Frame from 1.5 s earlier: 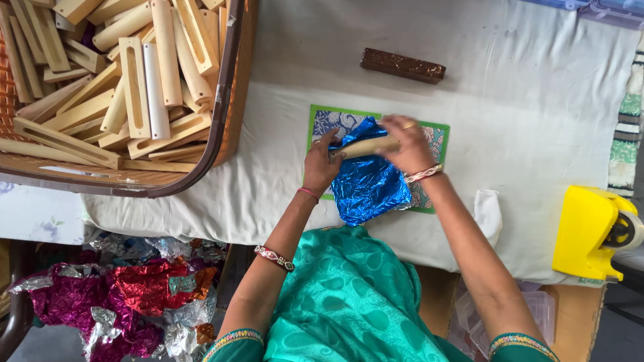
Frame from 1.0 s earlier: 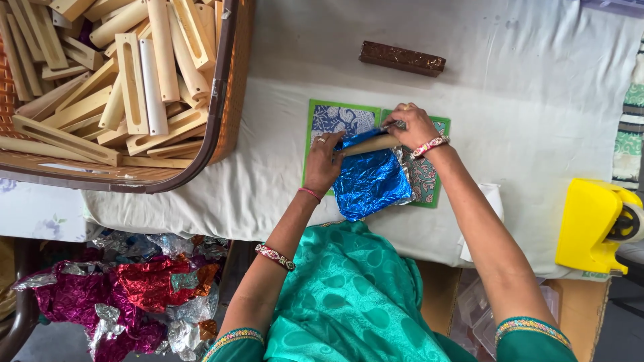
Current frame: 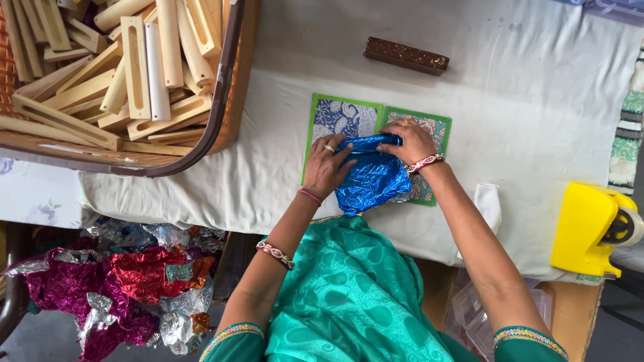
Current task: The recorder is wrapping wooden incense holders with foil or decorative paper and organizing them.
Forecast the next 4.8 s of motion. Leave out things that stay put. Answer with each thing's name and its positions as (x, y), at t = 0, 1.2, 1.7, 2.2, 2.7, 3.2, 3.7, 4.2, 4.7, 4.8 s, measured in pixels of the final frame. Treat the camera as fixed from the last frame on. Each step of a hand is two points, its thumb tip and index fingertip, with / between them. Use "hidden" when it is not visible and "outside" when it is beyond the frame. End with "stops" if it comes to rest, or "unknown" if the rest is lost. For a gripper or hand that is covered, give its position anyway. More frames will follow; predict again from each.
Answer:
blue foil wrapper: (372, 171) (372, 162) (366, 163) (366, 165) (364, 151) (360, 154) (372, 154) (377, 158) (368, 159) (367, 160)
left hand: (352, 162)/(351, 145) (339, 150)/(346, 141) (343, 157)/(337, 133) (344, 161)/(343, 146) (337, 144)/(338, 121) (343, 210)/(347, 186) (359, 150)/(356, 132) (353, 161)/(354, 150) (353, 163)/(347, 145) (353, 168)/(348, 153)
right hand: (379, 150)/(384, 134) (406, 150)/(412, 124) (384, 153)/(382, 135) (382, 159)/(385, 147) (382, 150)/(382, 136) (382, 155)/(383, 138) (386, 154)/(387, 142) (402, 145)/(404, 129) (394, 165)/(391, 149) (395, 165)/(392, 150)

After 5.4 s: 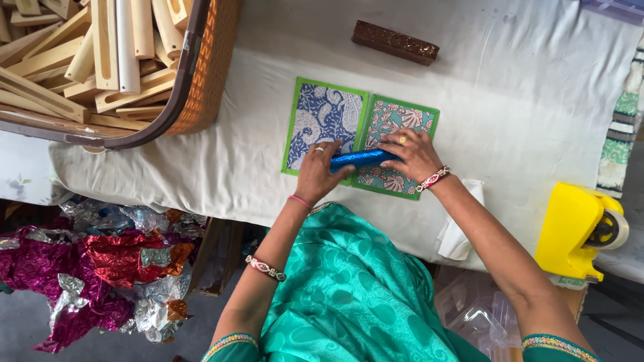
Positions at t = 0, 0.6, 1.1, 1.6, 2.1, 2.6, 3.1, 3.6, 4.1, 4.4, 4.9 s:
blue foil wrapper: (362, 158) (367, 158) (363, 162) (370, 148) (392, 70) (388, 49) (387, 48) (405, 58) stops
white wiping cloth: (458, 226) (458, 226) (458, 226) (458, 226) (458, 226) (458, 226) (458, 226) (458, 226) (484, 220) (492, 215) (435, 219)
left hand: (346, 168)/(339, 145) (347, 173)/(339, 156) (346, 173)/(338, 157) (349, 156)/(345, 133) (346, 132)/(332, 111) (343, 132)/(332, 112) (342, 132)/(332, 113) (344, 134)/(333, 115) (346, 136)/(334, 115) (344, 140)/(336, 114) (55, 63)/(14, 18)
right hand: (383, 166)/(381, 144) (417, 161)/(429, 139) (375, 171)/(381, 143) (386, 160)/(383, 140) (405, 90)/(407, 70) (397, 73)/(402, 57) (399, 78)/(407, 54) (429, 106)/(441, 88) (444, 212)/(478, 199) (470, 193)/(495, 182) (430, 159)/(463, 153)

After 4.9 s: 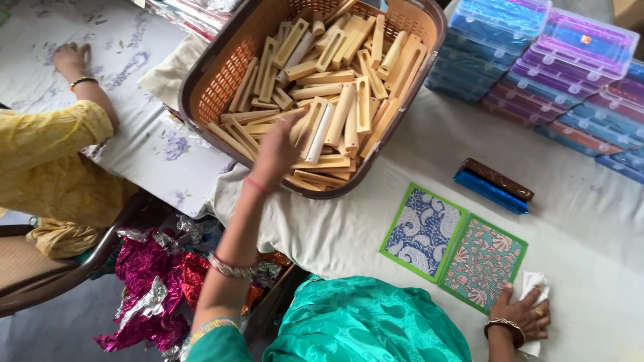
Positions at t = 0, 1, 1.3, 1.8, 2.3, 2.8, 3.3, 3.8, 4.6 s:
white wiping cloth: (534, 297) (534, 288) (535, 291) (539, 294) (540, 296) (545, 299) (550, 306) (568, 308) (593, 312)
wooden incense holder: hidden hidden hidden hidden hidden (259, 66) (317, 123) (427, 241) (450, 255)
wooden incense holder: hidden hidden hidden hidden hidden (270, 73) (346, 123) (446, 252) (520, 258)
left hand: (308, 132)/(304, 110) (273, 108)/(270, 92) (277, 128)/(274, 124) (292, 148)/(282, 128) (287, 102)/(286, 96) (270, 67)/(266, 65) (335, 110)/(335, 87) (445, 236)/(442, 230) (461, 261)/(457, 246)
right hand: (505, 283)/(538, 288) (512, 286)/(542, 292) (512, 286)/(541, 292) (514, 286)/(542, 295) (512, 286)/(540, 296) (511, 289)/(540, 298) (512, 289)/(542, 297) (514, 287)/(548, 292) (538, 312)/(554, 300)

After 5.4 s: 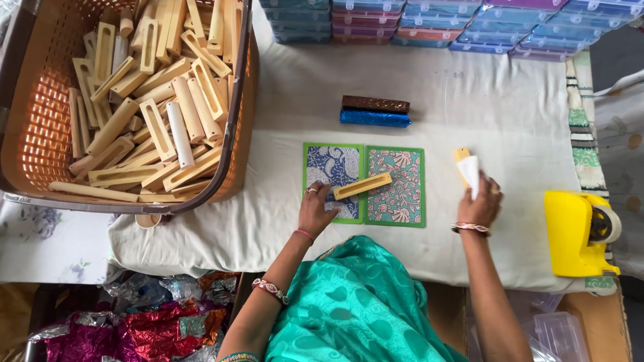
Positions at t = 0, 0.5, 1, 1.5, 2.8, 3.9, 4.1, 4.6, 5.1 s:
white wiping cloth: (470, 175) (403, 197) (393, 194) (376, 206) (378, 190) (339, 182) (344, 176) (342, 186) (364, 172)
wooden incense holder: (362, 186) (360, 187) (357, 188) (363, 183) (357, 188) (359, 166) (358, 166) (359, 169) (349, 174)
wooden incense holder: (464, 164) (464, 180) stops
left hand: (338, 210)/(329, 185) (336, 203)/(335, 189) (336, 203)/(333, 190) (336, 203)/(333, 189) (337, 202)/(332, 188) (335, 187)/(332, 179) (334, 189)/(332, 182) stops
right hand: (468, 191)/(481, 172) (387, 191)/(378, 182) (378, 187)/(370, 184) (348, 196)/(346, 189) (370, 187)/(367, 175) (348, 191)/(333, 173) (358, 187)/(345, 167) (353, 191)/(336, 174) (369, 185)/(356, 160)

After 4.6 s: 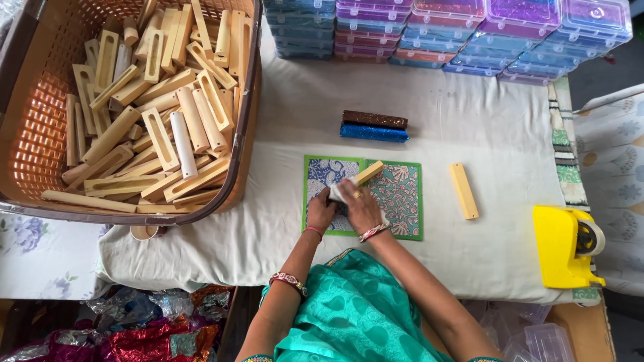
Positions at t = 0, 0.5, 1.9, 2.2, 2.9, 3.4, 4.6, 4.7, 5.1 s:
white wiping cloth: (344, 195) (365, 182) (338, 192) (362, 182) (382, 176) (368, 194) (350, 190) (352, 196) (377, 206)
left hand: (337, 200)/(335, 196) (339, 201)/(336, 186) (325, 186)/(335, 201) (324, 184)/(335, 205) (335, 193)/(337, 198) (350, 195)/(343, 183) (349, 193)/(347, 184) (348, 194)/(345, 185) (348, 198)/(345, 179)
right hand: (355, 200)/(338, 184) (370, 195)/(357, 170) (340, 204)/(338, 180) (367, 193)/(364, 166) (389, 187)/(384, 165) (375, 196)/(369, 171) (356, 183)/(352, 176) (358, 186)/(356, 176) (381, 191)/(379, 180)

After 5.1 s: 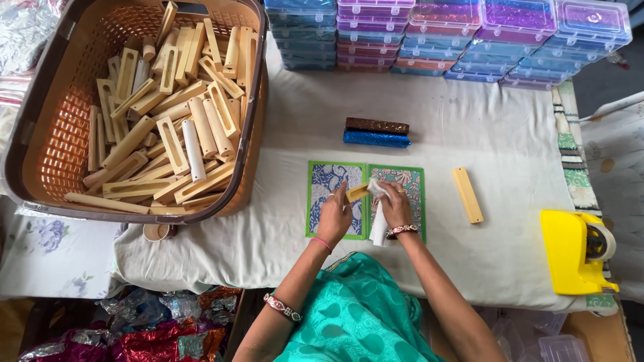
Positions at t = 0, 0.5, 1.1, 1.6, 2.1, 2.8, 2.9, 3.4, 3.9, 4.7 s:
white wiping cloth: (378, 209) (377, 211) (374, 216) (365, 206) (356, 208) (370, 215) (370, 216) (371, 217) (376, 204) (373, 190)
wooden incense holder: (362, 191) (363, 188) (361, 189) (356, 192) (349, 189) (360, 192) (361, 192) (360, 194) (356, 194) (359, 200)
left hand: (348, 202)/(345, 183) (345, 208)/(346, 188) (347, 200)/(334, 172) (359, 199)/(346, 166) (347, 196)/(341, 177) (347, 201)/(343, 186) (348, 203)/(344, 187) (346, 204)/(343, 188) (344, 203)/(338, 196) (350, 211)/(349, 202)
right hand: (382, 194)/(380, 183) (375, 192)/(369, 188) (376, 200)/(372, 190) (362, 191)/(362, 182) (359, 191)/(357, 178) (379, 197)/(373, 190) (377, 195)/(373, 190) (372, 197)/(368, 193) (377, 188)/(381, 179) (381, 202)/(373, 184)

